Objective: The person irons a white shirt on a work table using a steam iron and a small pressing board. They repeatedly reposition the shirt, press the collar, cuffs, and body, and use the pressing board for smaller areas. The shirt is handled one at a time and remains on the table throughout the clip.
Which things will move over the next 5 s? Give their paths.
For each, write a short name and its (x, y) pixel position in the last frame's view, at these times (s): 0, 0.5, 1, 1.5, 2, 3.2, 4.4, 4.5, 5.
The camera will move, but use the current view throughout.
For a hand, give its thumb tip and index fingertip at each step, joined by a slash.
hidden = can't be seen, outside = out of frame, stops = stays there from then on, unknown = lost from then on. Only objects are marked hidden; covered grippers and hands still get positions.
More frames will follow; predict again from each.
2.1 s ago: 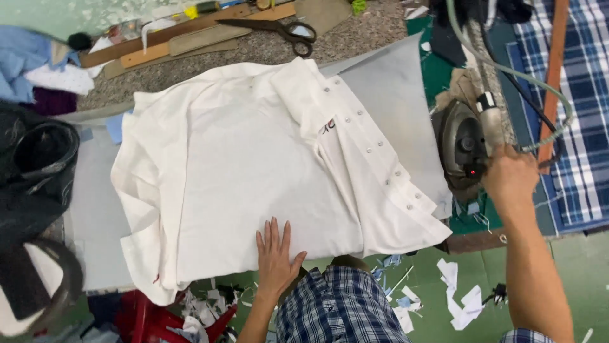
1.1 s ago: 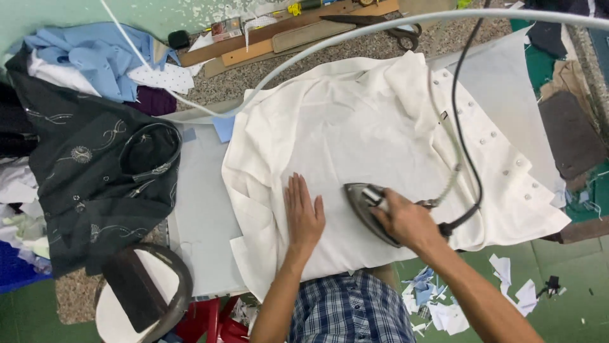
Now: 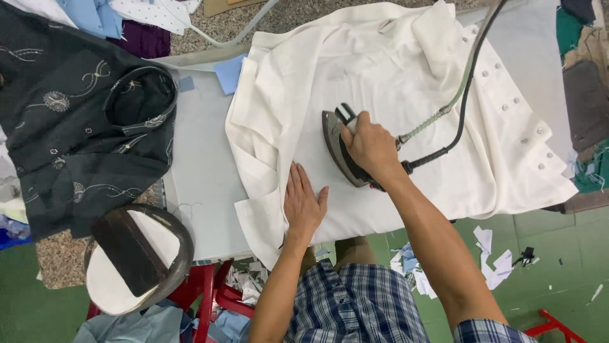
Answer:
steam iron: (354, 151) (378, 176) (444, 165) (436, 135) (334, 162) (441, 162) (452, 210) (464, 214) (543, 56)
dark rectangular pressing block: (130, 252) (130, 252) (130, 252) (130, 252) (130, 252) (333, 116) (317, 145) (318, 144) (388, 154)
left hand: (326, 187)/(301, 167) (341, 196)/(315, 164) (378, 145)/(358, 119) (372, 149)/(352, 123) (179, 217)/(133, 228) (348, 127)/(339, 105) (334, 150)/(321, 133) (335, 154)/(324, 134) (404, 166)/(400, 144)
right hand: (340, 129)/(359, 134) (359, 170)/(376, 168) (447, 143)/(463, 153) (439, 110)/(456, 120) (316, 147)/(334, 149) (439, 140)/(458, 149) (454, 193)/(470, 198) (472, 195)/(484, 195) (555, 17)/(571, 31)

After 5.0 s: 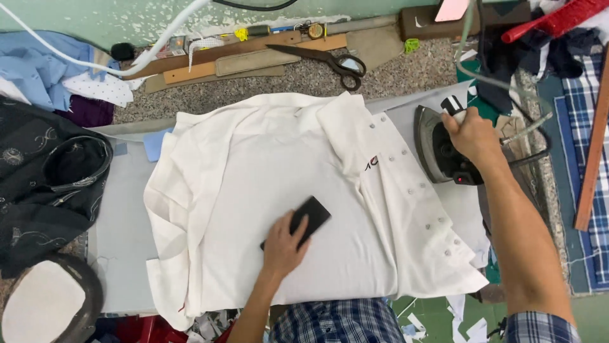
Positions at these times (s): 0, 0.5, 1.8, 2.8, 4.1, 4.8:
white embroidered shirt: (295, 205) (295, 205) (353, 299) (364, 330) (305, 334) (301, 274)
dark rectangular pressing block: (298, 224) (311, 239) (130, 231) stops
oval padded pressing board: (51, 303) (51, 303) (46, 305) (236, 294) (236, 294) hidden
blue fabric piece with plaid patch: (155, 144) (155, 144) (155, 144) (186, 122) (150, 66) (150, 66)
left hand: (310, 238)/(305, 217) (321, 249)/(314, 227) (8, 339)/outside (212, 159)/(208, 144) (275, 340)/(280, 321) (130, 237)/(122, 231)
right hand: (445, 115)/(467, 126) (406, 163)/(414, 134) (470, 325)/(454, 298) outside outside (370, 254)/(375, 231)

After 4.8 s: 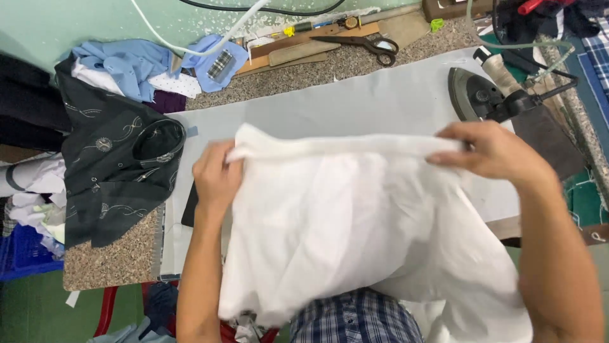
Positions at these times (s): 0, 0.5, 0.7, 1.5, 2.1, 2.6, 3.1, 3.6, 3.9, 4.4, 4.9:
white embroidered shirt: (362, 219) (343, 196) (345, 203) (345, 206) (349, 204) (340, 207) stops
steam iron: (483, 97) (483, 97) (483, 97) (483, 97) (483, 97) (483, 97) (481, 97) (424, 152) (326, 188) (317, 181) (320, 182)
left hand: (234, 157)/(229, 151) (279, 202)/(256, 190) (250, 196)/(248, 188) (315, 266)/(308, 263) (338, 186)/(329, 163) (346, 190)/(332, 165) (380, 215)/(370, 192) (314, 191)/(311, 160) (304, 207)/(305, 153) (299, 210)/(302, 153) (300, 213)/(303, 155)
right hand: (434, 167)/(435, 150) (399, 187)/(403, 171) (390, 197)/(392, 184) (415, 172)/(421, 177) (351, 185)/(355, 166) (461, 126)/(484, 101) (480, 76)/(489, 80) (430, 139)/(450, 124) (325, 169)/(344, 169) (314, 163)/(328, 167) (312, 162)/(325, 170)

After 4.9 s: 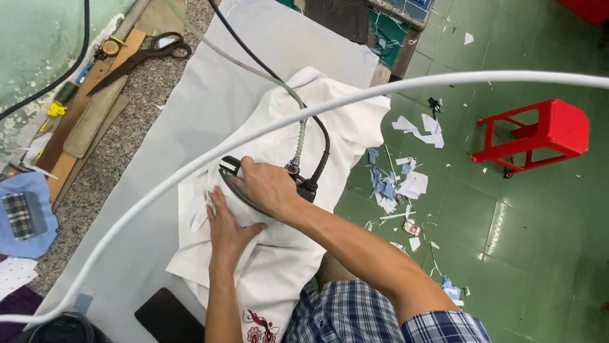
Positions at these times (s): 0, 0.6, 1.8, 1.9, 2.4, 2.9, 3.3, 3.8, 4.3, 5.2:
white embroidered shirt: (271, 205) (271, 205) (271, 205) (271, 205) (271, 205) (271, 205) (271, 205) (271, 205) (271, 205) (293, 187)
steam iron: (259, 188) (276, 165) (295, 170) (300, 169) (325, 57) (287, 25) stops
dark rectangular pressing block: (171, 319) (171, 319) (171, 319) (171, 319) (171, 319) (171, 319) (172, 317) (162, 323) (283, 175) (200, 103)
left hand: (272, 227)/(217, 188) (276, 225)/(225, 189) (277, 230)/(229, 186) (277, 230)/(230, 187) (290, 169)/(244, 164) (287, 161)/(248, 157) (175, 298)/(145, 318) (180, 307)/(145, 318) (296, 180)/(278, 162) (196, 195)/(183, 189)
right hand: (236, 181)/(252, 175) (262, 162)/(271, 150) (305, 193)/(297, 178) (311, 191)/(302, 176) (313, 47)/(322, 38) (277, 15)/outside (302, 39)/(289, 17) (321, 123)/(317, 96) (339, 90)/(337, 69) (335, 157)/(328, 145)

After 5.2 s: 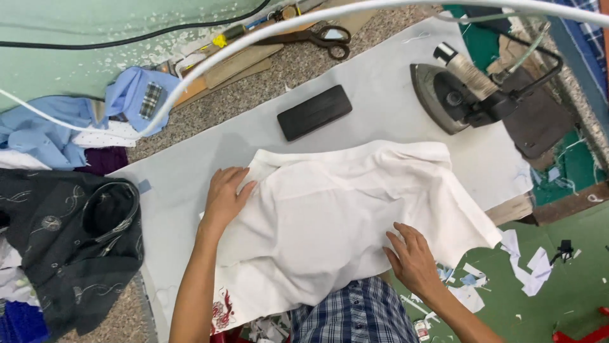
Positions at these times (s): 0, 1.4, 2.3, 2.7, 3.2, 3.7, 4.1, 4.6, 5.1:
steam iron: (452, 95) (452, 95) (451, 92) (454, 95) (363, 192) (317, 223) (316, 223) (312, 225) (332, 217)
dark rectangular pressing block: (314, 112) (314, 112) (316, 111) (298, 149) (313, 279) stops
left hand: (254, 183)/(250, 170) (310, 254)/(303, 221) (331, 131)/(332, 100) (315, 166)/(301, 139) (330, 284)/(312, 269) (331, 286)/(313, 273) stops
right hand: (385, 248)/(388, 234) (332, 233)/(338, 208) (457, 94)/(470, 74) (448, 73)/(461, 69) (351, 193)/(363, 170) (297, 241)/(307, 216) (301, 238)/(309, 213) (300, 241)/(308, 221) (321, 231)/(330, 211)

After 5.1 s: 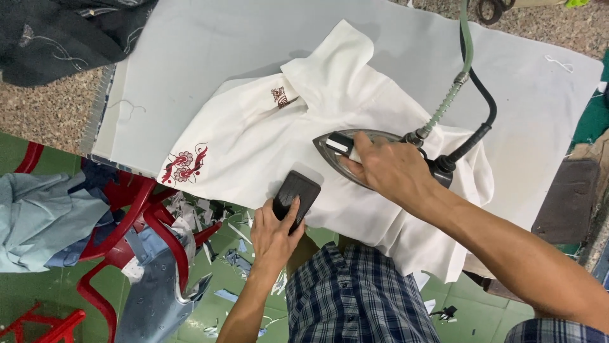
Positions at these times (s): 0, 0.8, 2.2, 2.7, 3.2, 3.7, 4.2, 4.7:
white embroidered shirt: (328, 157) (328, 157) (328, 157) (328, 157) (328, 157) (288, 146) (259, 143) (286, 135)
steam iron: (366, 159) (409, 204) (561, 166) (544, 140) (536, 150) stops
dark rectangular pressing block: (294, 202) (286, 160) (467, 62) (471, 75) stops
left hand: (301, 217)/(298, 199) (291, 179)/(300, 158) (463, 89)/(487, 67) (423, 79)/(441, 65) (292, 89)/(326, 81) outside (298, 81)/(313, 57) (345, 58)/(351, 41)
right hand: (347, 164)/(367, 153) (405, 198)/(431, 197) (549, 146)/(564, 148) (524, 123)/(560, 109) (312, 221)/(349, 214) (195, 218)/(199, 223) (355, 205)/(381, 203) (434, 181)/(454, 175)

